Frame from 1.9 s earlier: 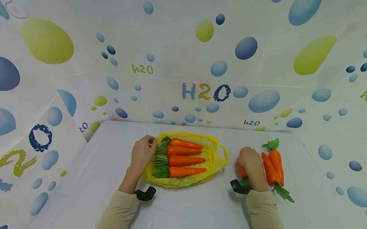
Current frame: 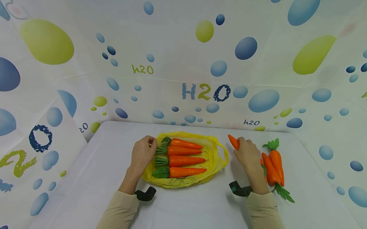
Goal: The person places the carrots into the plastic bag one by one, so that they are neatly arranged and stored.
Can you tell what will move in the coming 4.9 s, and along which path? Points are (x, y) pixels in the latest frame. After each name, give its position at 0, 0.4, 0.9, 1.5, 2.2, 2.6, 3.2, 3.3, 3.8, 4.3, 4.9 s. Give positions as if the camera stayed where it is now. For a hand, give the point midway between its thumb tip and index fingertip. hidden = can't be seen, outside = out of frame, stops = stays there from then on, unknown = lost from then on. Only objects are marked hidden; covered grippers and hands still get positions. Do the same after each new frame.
orange carrot with green leaves: (240, 147) (235, 141) (227, 137) (213, 136) (198, 140) (190, 140) (181, 143) (180, 143) (180, 145) (182, 143) (184, 143)
right hand: (233, 146) (230, 140) (223, 137) (210, 137) (196, 141) (189, 140) (179, 143) (179, 143) (177, 144) (180, 144) (183, 144)

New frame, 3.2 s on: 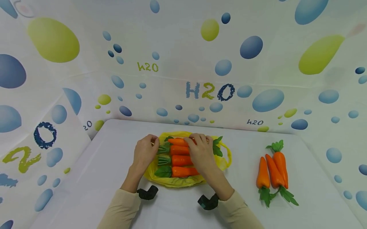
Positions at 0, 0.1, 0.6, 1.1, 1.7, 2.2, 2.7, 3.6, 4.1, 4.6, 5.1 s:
right hand: (183, 142) (182, 143) (180, 144) (183, 144) (187, 143) (187, 144) (188, 142) (196, 136) (200, 133) (206, 132) (214, 132)

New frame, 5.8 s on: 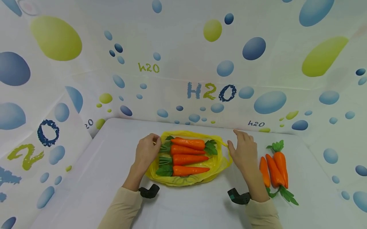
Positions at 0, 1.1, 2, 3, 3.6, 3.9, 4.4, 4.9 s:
orange carrot with green leaves: (264, 172) hidden hidden (262, 171) (260, 166) (258, 161) (254, 156) (252, 153)
right hand: (227, 137) (249, 148) (252, 158) (250, 164) (251, 161) (250, 160) (245, 154) (244, 151)

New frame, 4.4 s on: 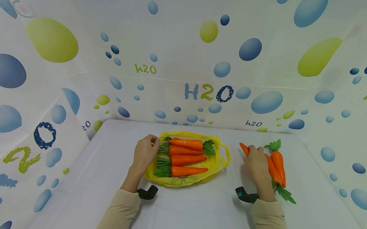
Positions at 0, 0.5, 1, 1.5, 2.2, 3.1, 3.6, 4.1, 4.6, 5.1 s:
orange carrot with green leaves: (251, 156) (249, 152) (248, 147) (244, 143) (229, 139) (214, 140) (204, 141) (194, 143) (189, 144) (185, 148)
right hand: (243, 154) (241, 150) (242, 146) (239, 142) (223, 138) (208, 140) (198, 141) (189, 143) (184, 145) (178, 148)

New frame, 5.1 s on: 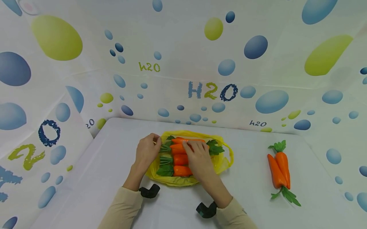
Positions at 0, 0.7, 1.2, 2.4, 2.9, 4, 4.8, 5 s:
right hand: (181, 148) (182, 149) (182, 151) (185, 148) (192, 144) (211, 136) (227, 133) (230, 134)

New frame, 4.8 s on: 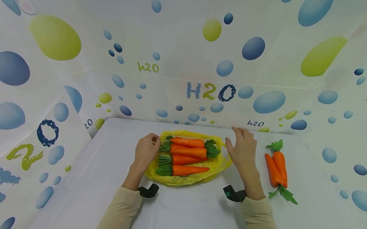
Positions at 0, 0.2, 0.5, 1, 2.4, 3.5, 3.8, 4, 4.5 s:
right hand: (225, 133) (228, 133) (233, 135) (242, 138) (261, 149) (262, 156) (263, 160) (263, 162) (264, 163)

